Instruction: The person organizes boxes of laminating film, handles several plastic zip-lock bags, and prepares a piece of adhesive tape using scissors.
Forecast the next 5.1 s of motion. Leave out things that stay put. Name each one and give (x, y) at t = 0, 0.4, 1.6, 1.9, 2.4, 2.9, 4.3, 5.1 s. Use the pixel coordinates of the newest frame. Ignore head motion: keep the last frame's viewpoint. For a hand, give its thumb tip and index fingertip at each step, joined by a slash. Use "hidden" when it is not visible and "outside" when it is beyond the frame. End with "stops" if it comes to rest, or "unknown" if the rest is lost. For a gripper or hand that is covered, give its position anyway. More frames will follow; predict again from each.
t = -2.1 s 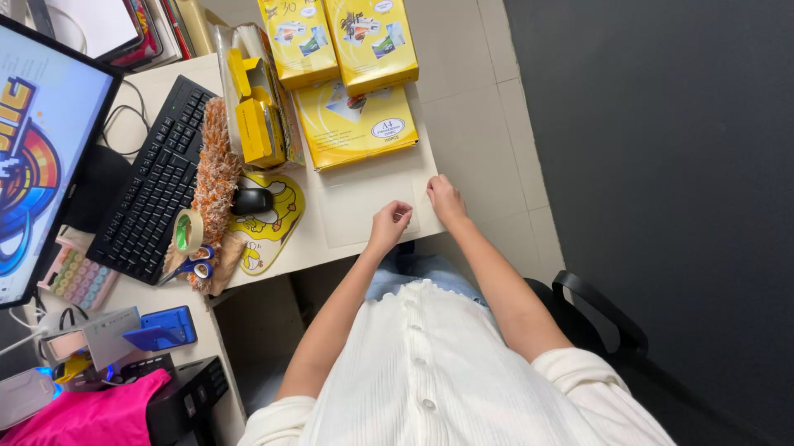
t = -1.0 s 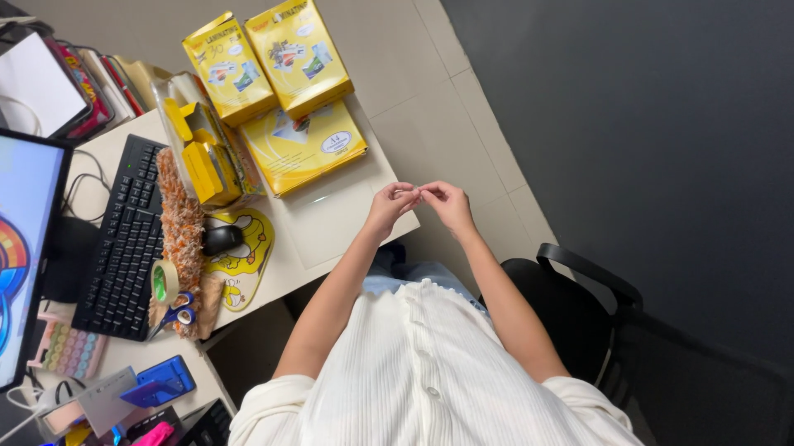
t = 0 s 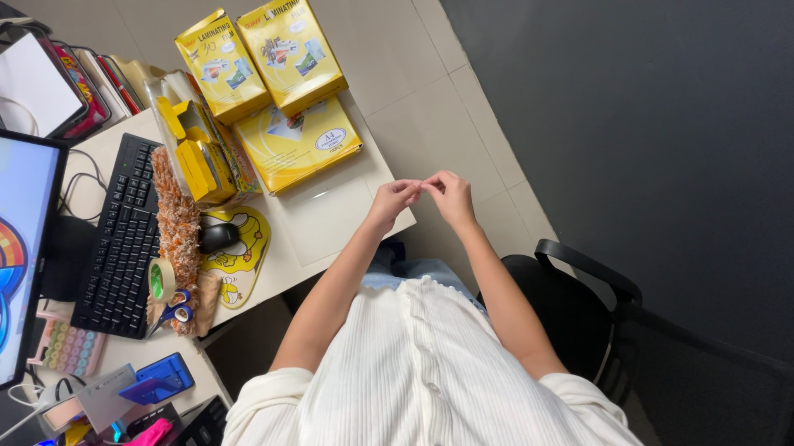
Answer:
small yellow laminating film box: (203, 170) (203, 170) (203, 170) (203, 170) (200, 181) (234, 132) (362, 128) (350, 134)
small yellow laminating film box marked 25: (184, 121) (184, 121) (184, 121) (184, 121) (184, 121) (186, 122) (312, 156) (291, 149)
pack of clear plastic bags: hidden hidden hidden hidden hidden hidden (206, 133) (174, 116)
left hand: (419, 186)/(423, 188) (433, 189)/(432, 181) (297, 177)/(298, 174) (195, 200)/(176, 191) (181, 200)/(168, 186) (201, 145)/(136, 116) (286, 144)/(272, 131) (181, 127)/(145, 111)
right hand: (425, 183)/(429, 183) (433, 171)/(435, 189) (322, 185)/(319, 185) (222, 210)/(207, 158) (194, 210)/(159, 150) (203, 164)/(208, 111) (317, 132)/(333, 83) (280, 111)/(283, 69)

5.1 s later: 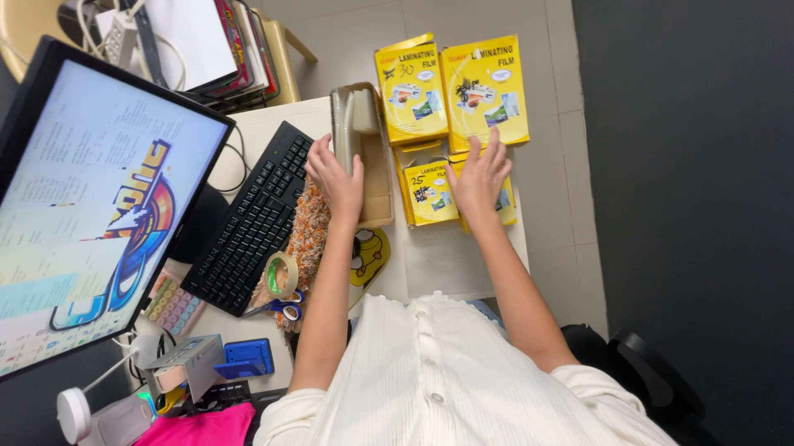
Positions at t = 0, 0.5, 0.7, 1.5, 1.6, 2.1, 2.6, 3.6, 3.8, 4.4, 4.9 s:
small white stack of laminating pouches: hidden hidden hidden hidden (390, 115) (464, 189) (464, 210) stops
pack of clear plastic bags: (344, 134) (349, 141) (348, 140) (349, 148) (344, 148) (386, 174) (437, 196) (443, 262) (430, 298) (367, 409) (363, 398)
left hand: (358, 157)/(335, 135) (345, 170)/(334, 152) (344, 170)/(335, 154) (343, 170)/(331, 152) (339, 169)/(330, 151) (355, 183)/(370, 180) (408, 220)/(409, 207) (415, 315)/(396, 280) (415, 352)/(400, 320) outside (334, 438)/(325, 416)
right hand: (448, 167)/(473, 137) (358, 143)/(347, 88) (352, 139)/(352, 85) (375, 112)/(379, 76) (400, 116)/(411, 82) (483, 191)/(492, 166) (453, 221)/(453, 187) (514, 244)/(508, 220) (480, 298)/(481, 241) (368, 370)/(368, 355) (355, 397)/(336, 345)

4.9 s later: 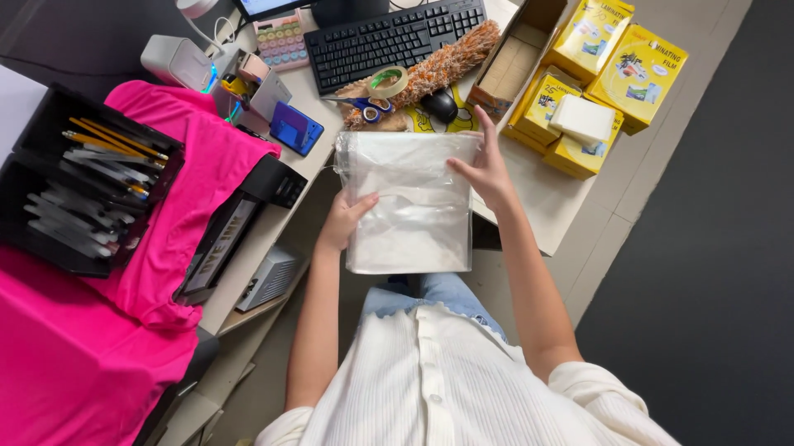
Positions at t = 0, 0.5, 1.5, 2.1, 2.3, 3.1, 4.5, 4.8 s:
pack of clear plastic bags: (408, 202) (434, 184) (478, 159) (483, 132) (460, 135) (397, 161) (190, 251) (200, 245)
left hand: (376, 197)/(377, 181) (371, 158)/(367, 144) (382, 167)/(390, 166) (402, 173)/(392, 168) (394, 174)/(391, 163) (349, 166)/(350, 164) (152, 300)/(163, 281) (166, 281)/(179, 262)
right hand: (447, 162)/(477, 107) (480, 147)/(476, 141) (540, 131)/(534, 114) (533, 105)/(529, 93) (507, 102)/(503, 91) (438, 112)/(428, 113) (280, 185)/(288, 194) (283, 179)/(288, 185)

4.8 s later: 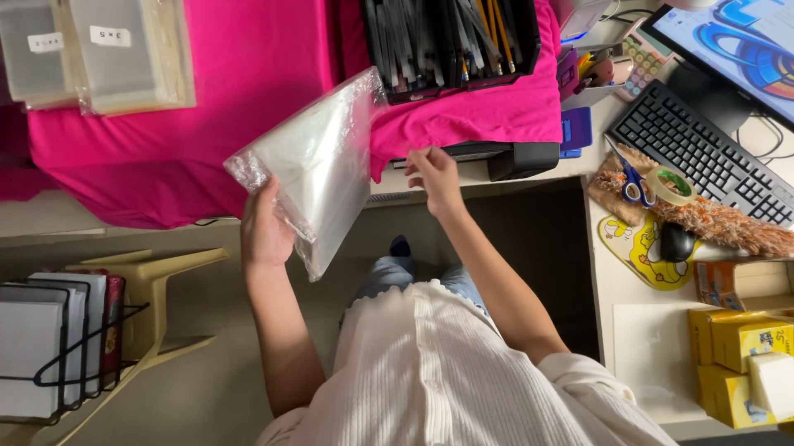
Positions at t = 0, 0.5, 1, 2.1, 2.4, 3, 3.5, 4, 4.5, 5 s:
pack of clear plastic bags: (316, 167) (345, 164) (355, 152) (362, 147) (360, 147) (372, 145) (419, 198) (417, 194) (328, 131) (346, 134)
left hand: (268, 179)/(286, 166) (315, 169)/(337, 169) (324, 162)/(344, 177) (342, 171)/(354, 162) (331, 168)/(347, 164) (302, 175)/(313, 179) (394, 187)/(389, 156) (389, 180)/(385, 172) (276, 145)/(273, 145) (295, 149)/(292, 145)
right hand: (414, 152)/(413, 159) (355, 186)/(364, 179) (353, 176)/(364, 165) (352, 167)/(378, 155) (354, 163)/(407, 142) (448, 85)/(428, 80) (410, 161)/(414, 148) (401, 159)/(404, 149) (475, 120)/(469, 111) (417, 171)/(412, 177)

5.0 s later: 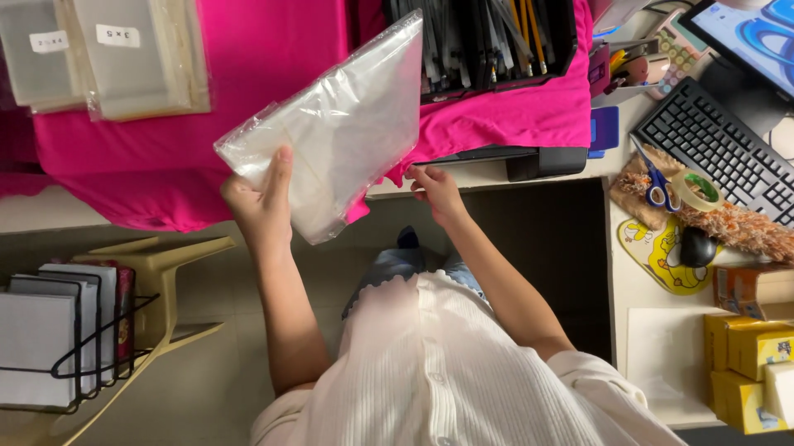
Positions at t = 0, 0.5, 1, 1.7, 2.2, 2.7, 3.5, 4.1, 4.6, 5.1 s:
pack of clear plastic bags: (335, 134) (355, 126) (383, 125) (375, 124) (375, 129) (384, 135) (401, 119) (588, 146) (596, 228) (578, 199)
left hand: (284, 152)/(282, 148) (307, 149)/(305, 145) (349, 161)/(352, 161) (351, 171)/(348, 166) (349, 175)/(349, 174) (349, 169)/(352, 170) (359, 151)/(372, 140) (553, 186)/(561, 130) (551, 199)/(548, 154) (524, 174)/(520, 166)
right hand: (413, 166)/(408, 173) (431, 140)/(424, 145) (376, 149)/(369, 158) (365, 157)/(367, 164) (363, 162)/(368, 176) (377, 168)/(383, 183) (382, 192)/(389, 135) (551, 203)/(585, 142) (626, 220)/(621, 187) (650, 234)/(630, 202)

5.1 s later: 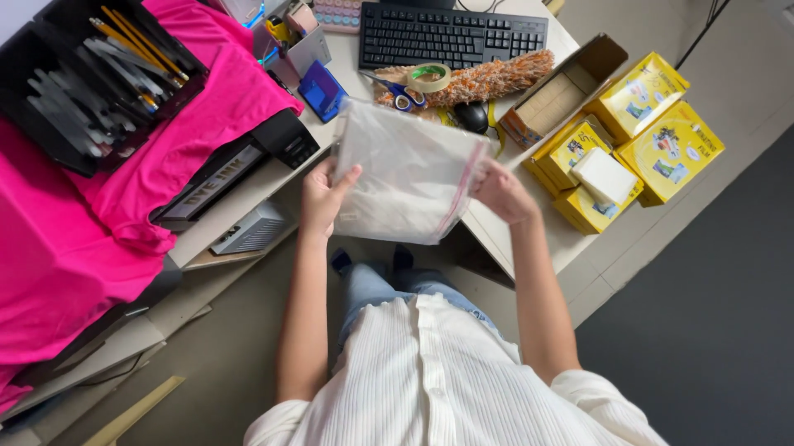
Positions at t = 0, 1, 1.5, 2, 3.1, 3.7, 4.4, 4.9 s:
pack of clear plastic bags: (407, 173) (215, 183) (113, 132) (34, 89) outside stops
left hand: (358, 169)/(357, 164) (183, 193)/(186, 194) (112, 192)/(59, 168) (175, 164)/(142, 135) (151, 29)/outside (164, 26)/outside (144, 76)/(125, 54) (311, 199)/(305, 192)
right hand: (489, 183)/(468, 163) (334, 142)/(330, 119) (262, 113)/(258, 87) (223, 98)/(223, 43) outside outside (182, 71)/(176, 58) (332, 192)/(330, 185)

